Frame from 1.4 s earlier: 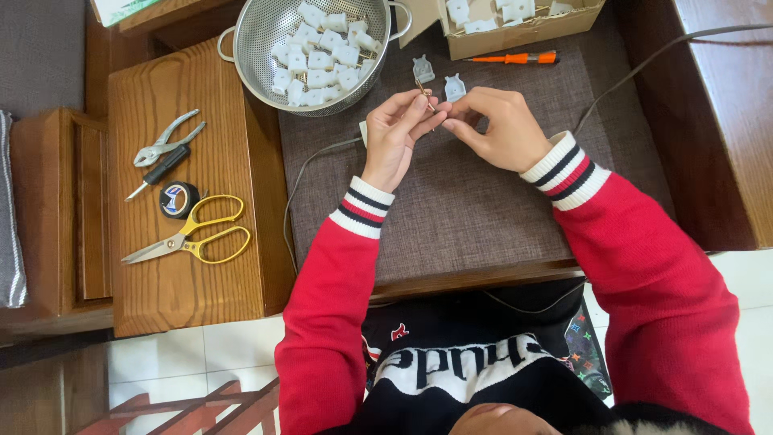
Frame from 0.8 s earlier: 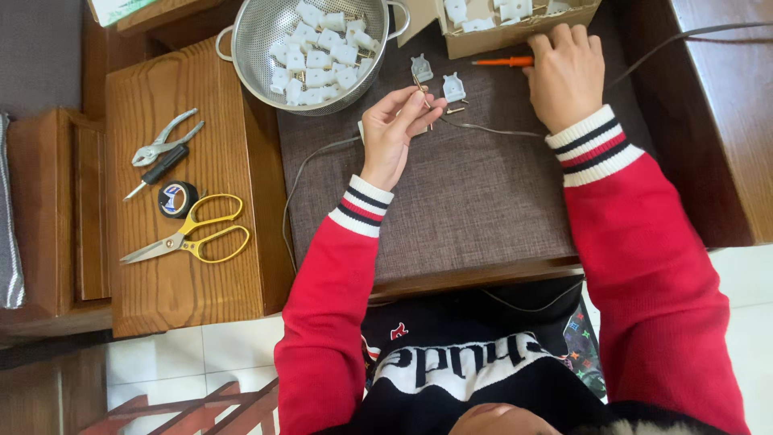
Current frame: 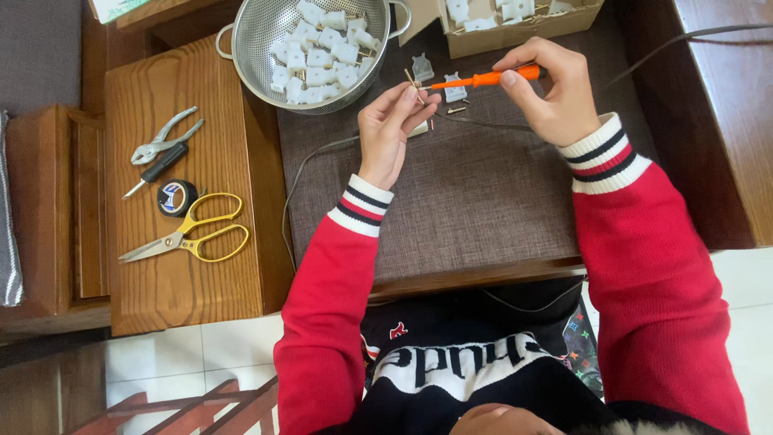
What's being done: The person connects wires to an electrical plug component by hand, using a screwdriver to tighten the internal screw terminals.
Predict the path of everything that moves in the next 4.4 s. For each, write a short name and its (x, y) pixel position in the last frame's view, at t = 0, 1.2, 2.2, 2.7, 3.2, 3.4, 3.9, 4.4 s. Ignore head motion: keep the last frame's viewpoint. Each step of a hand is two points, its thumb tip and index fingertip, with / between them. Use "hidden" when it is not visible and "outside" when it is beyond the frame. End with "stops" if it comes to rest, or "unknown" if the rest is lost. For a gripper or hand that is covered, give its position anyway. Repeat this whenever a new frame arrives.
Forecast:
brass plug pin: (413, 82) (425, 85) stops
left hand: (412, 91)/(419, 84) (423, 95)/(429, 92) (427, 97)/(433, 93) (424, 95)/(430, 89) stops
right hand: (504, 70)/(500, 68) (511, 71)/(518, 69) (516, 59)/(521, 60) (513, 60)/(517, 56) (514, 59)/(520, 73) (504, 73)/(511, 61) (502, 68)/(511, 71) (490, 82)/(501, 73)

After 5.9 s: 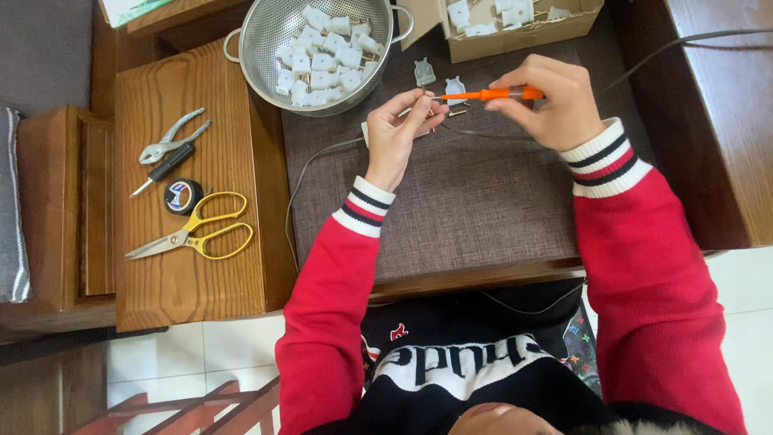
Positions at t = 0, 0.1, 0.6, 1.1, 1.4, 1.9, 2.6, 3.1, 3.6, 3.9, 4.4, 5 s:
orange screwdriver: (493, 94) (492, 96) (489, 100) (520, 64) (523, 75) (529, 64) stops
brass plug pin: (429, 95) (428, 97) (428, 93) (416, 83) (424, 86) (408, 80) (416, 91) (424, 98) (416, 92) (420, 92) (431, 82) (430, 78)
grey electrical cable: (612, 86) (612, 86) (610, 90) (631, 69) (624, 74) (584, 107) (580, 116) stops
left hand: (428, 101)/(433, 96) (428, 101)/(434, 95) (431, 103)/(436, 96) (422, 95)/(426, 85) (422, 96)/(423, 87) (408, 91)/(409, 85) (415, 93)/(420, 89) (421, 94)/(422, 87) (414, 92)/(423, 86) (432, 100)/(427, 85) (432, 102)/(425, 82) (417, 93)/(418, 91)
right hand: (483, 105)/(494, 88) (484, 106)/(490, 90) (487, 98)/(492, 96) (525, 63)/(528, 64) (516, 65)/(523, 55) (427, 102)/(434, 102) (434, 106)/(436, 107) (433, 105)/(437, 107) (435, 109)/(438, 111) (438, 105)/(443, 110) (438, 99)/(442, 102) (439, 98)/(443, 106)

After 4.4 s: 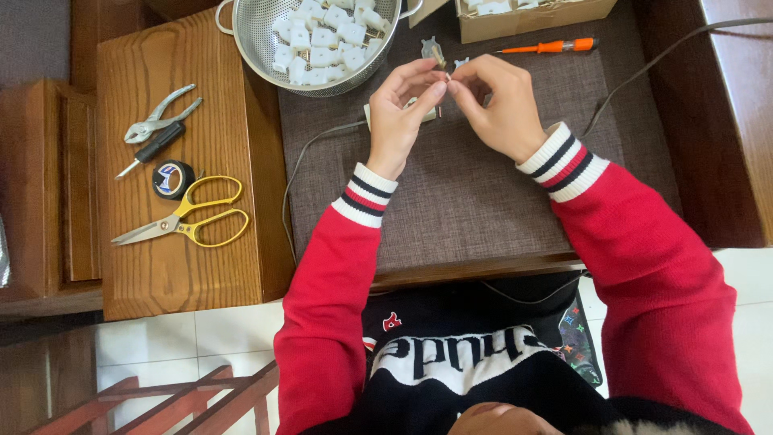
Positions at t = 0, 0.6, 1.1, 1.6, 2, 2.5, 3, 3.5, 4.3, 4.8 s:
brass plug pin: (442, 64) (442, 59) (441, 55) (437, 60) (461, 67) (457, 62) (460, 71) (450, 67) (458, 67) (463, 69)
grey electrical cable: (603, 105) (602, 106) (600, 99) (603, 92) (607, 89) (610, 74) (609, 86) (614, 81) (610, 91) (615, 88)
left hand: (443, 85)/(436, 63) (428, 76)/(429, 73) (444, 85)/(447, 77) (435, 82)/(440, 79) (448, 92)/(450, 91) (444, 95)/(453, 90) (447, 93)/(451, 93) (446, 91)/(449, 88) stops
right hand: (449, 82)/(453, 86) (450, 82)/(454, 90) (447, 83)/(458, 84) (455, 78)/(447, 65) (461, 77)/(460, 80) (460, 89)/(463, 97) (455, 89)/(458, 82) (465, 83)/(469, 88) (469, 75)/(469, 104) (465, 85)/(459, 80)

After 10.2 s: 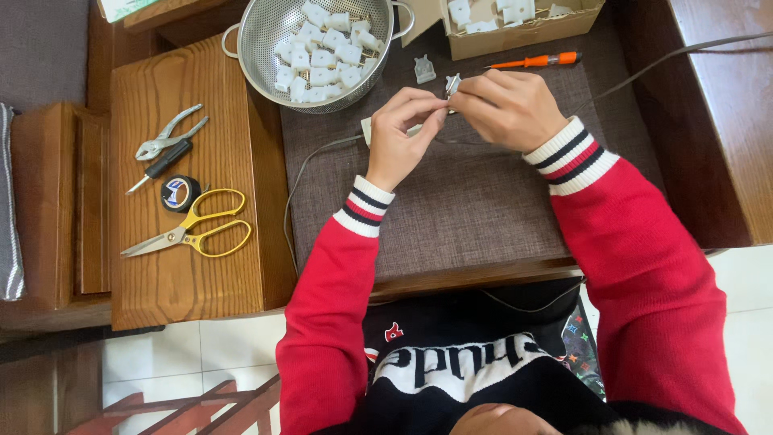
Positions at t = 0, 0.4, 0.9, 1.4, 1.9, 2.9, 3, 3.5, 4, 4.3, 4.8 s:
brass plug pin: (453, 85) (437, 70) (441, 73) (446, 76) (450, 93) (450, 105) (451, 107) (431, 77) (434, 79) (446, 92) (438, 81)
grey electrical cable: (598, 97) (594, 89) (596, 91) (599, 94) (600, 93) (602, 83) (597, 76) (595, 90) (600, 86) (598, 80) (599, 87)
left hand: (442, 112)/(447, 105) (434, 104)/(440, 98) (436, 104)/(440, 99) (442, 108)/(436, 88) (445, 109)/(439, 93) (441, 108)/(440, 94) (442, 109)/(438, 90) (434, 103)/(416, 70) (439, 105)/(420, 69) (439, 104)/(427, 78) (431, 99)/(419, 75)
right hand: (462, 96)/(456, 100) (451, 98)/(456, 110) (441, 107)/(450, 92) (452, 97)/(455, 95) (450, 104)/(456, 113) (454, 103)/(457, 118) (454, 105)/(459, 119) (445, 108)/(448, 93) (454, 100)/(451, 103) (449, 99)/(452, 112) (447, 101)/(445, 98)

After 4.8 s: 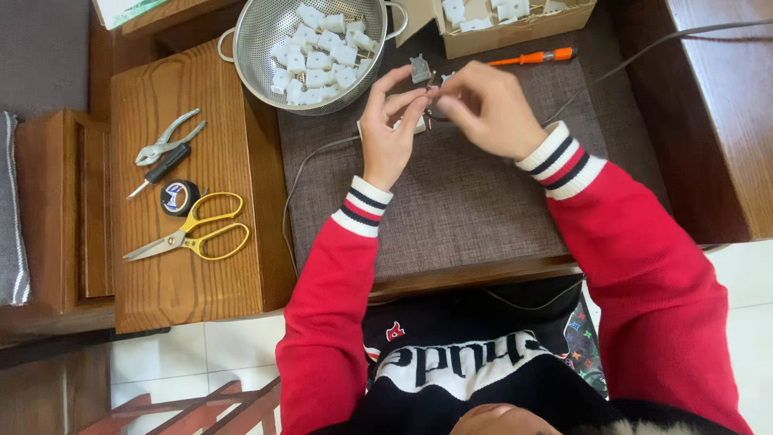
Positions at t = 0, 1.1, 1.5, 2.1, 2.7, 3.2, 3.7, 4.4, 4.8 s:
brass plug pin: (431, 81) (444, 87) (450, 84) (443, 96) (446, 97) (445, 95) stops
grey electrical cable: (593, 83) (587, 103) stops
left hand: (424, 99)/(412, 75) (432, 106)/(429, 92) (441, 108)/(441, 92) (433, 104)/(435, 97) stops
right hand: (441, 100)/(439, 97) (437, 105)/(444, 106) (442, 98)/(451, 102) (447, 88)/(441, 89) (449, 83)/(448, 93) (447, 88)/(448, 90) (444, 94)/(436, 85) stops

